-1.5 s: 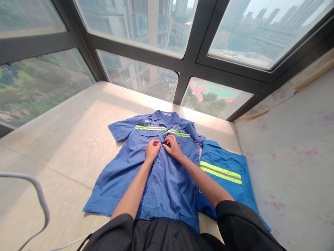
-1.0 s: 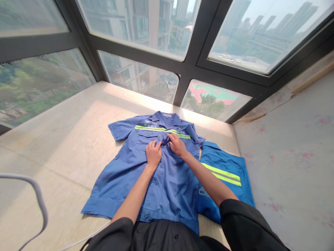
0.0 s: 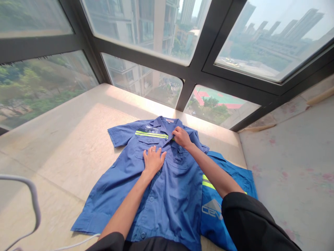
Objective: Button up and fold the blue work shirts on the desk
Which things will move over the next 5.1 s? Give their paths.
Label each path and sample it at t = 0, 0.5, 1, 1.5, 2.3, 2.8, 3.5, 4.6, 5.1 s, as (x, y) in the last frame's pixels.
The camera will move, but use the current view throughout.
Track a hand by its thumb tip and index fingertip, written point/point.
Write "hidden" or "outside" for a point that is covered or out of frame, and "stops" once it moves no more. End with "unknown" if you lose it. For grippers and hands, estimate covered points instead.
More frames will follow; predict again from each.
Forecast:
blue short-sleeved button-up work shirt: (158, 172) (160, 164) (161, 164) (162, 163) (163, 161) stops
left hand: (165, 153)/(161, 150) (165, 139)/(167, 140) (165, 137)/(165, 139) (166, 138)/(167, 139) (167, 136)/(167, 138) (167, 135)/(167, 138) (166, 135)/(167, 138) (167, 141)/(169, 139) (165, 140)/(169, 139)
right hand: (176, 135)/(172, 135) (167, 139)/(166, 140) (170, 138)/(167, 140) (170, 137)/(169, 140) (171, 137)/(171, 140) (170, 137)/(168, 136) stops

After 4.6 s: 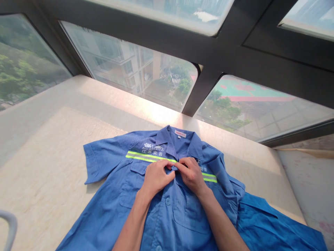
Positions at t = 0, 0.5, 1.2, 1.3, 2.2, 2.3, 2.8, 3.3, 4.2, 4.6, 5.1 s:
blue short-sleeved button-up work shirt: (165, 217) (164, 216) (163, 217) (163, 217) (164, 217) (163, 217) (163, 216) (163, 215) (162, 210) (162, 206) (159, 201)
left hand: (172, 172)/(174, 167) (169, 171)/(174, 166) (168, 170)/(173, 169) (168, 170)/(173, 168) (173, 163)/(174, 159) (173, 164)/(177, 161) (166, 160)/(171, 156) (174, 163)/(175, 155) (169, 158)/(174, 151) (173, 160)/(175, 152) (175, 166)/(171, 149)
right hand: (180, 165)/(172, 165) (180, 166)/(172, 166) (179, 167)/(175, 164) (180, 167)/(177, 166) (181, 166)/(179, 163) (184, 164)/(181, 158) (187, 160)/(183, 153) (185, 159)/(182, 150) (184, 152)/(187, 144) (201, 156)/(196, 149) (225, 172)/(222, 162)

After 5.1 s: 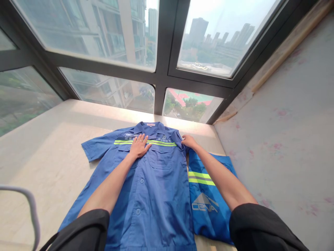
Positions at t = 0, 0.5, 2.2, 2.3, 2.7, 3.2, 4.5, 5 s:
blue short-sleeved button-up work shirt: (145, 171) (141, 172) (141, 173) (141, 174) (140, 178) stops
left hand: (150, 144)/(148, 136) (147, 146)/(144, 138) (146, 145)/(143, 137) (146, 145)/(143, 137) (146, 148)/(143, 139) (109, 139)/(110, 136) (84, 144)/(75, 148) (85, 148)/(81, 153)
right hand: (183, 143)/(182, 139) (173, 141)/(175, 140) (193, 150)/(190, 150) (194, 149)/(190, 147) (167, 161)/(173, 151) (162, 163)/(166, 151) (154, 167)/(157, 157) (155, 167)/(157, 157)

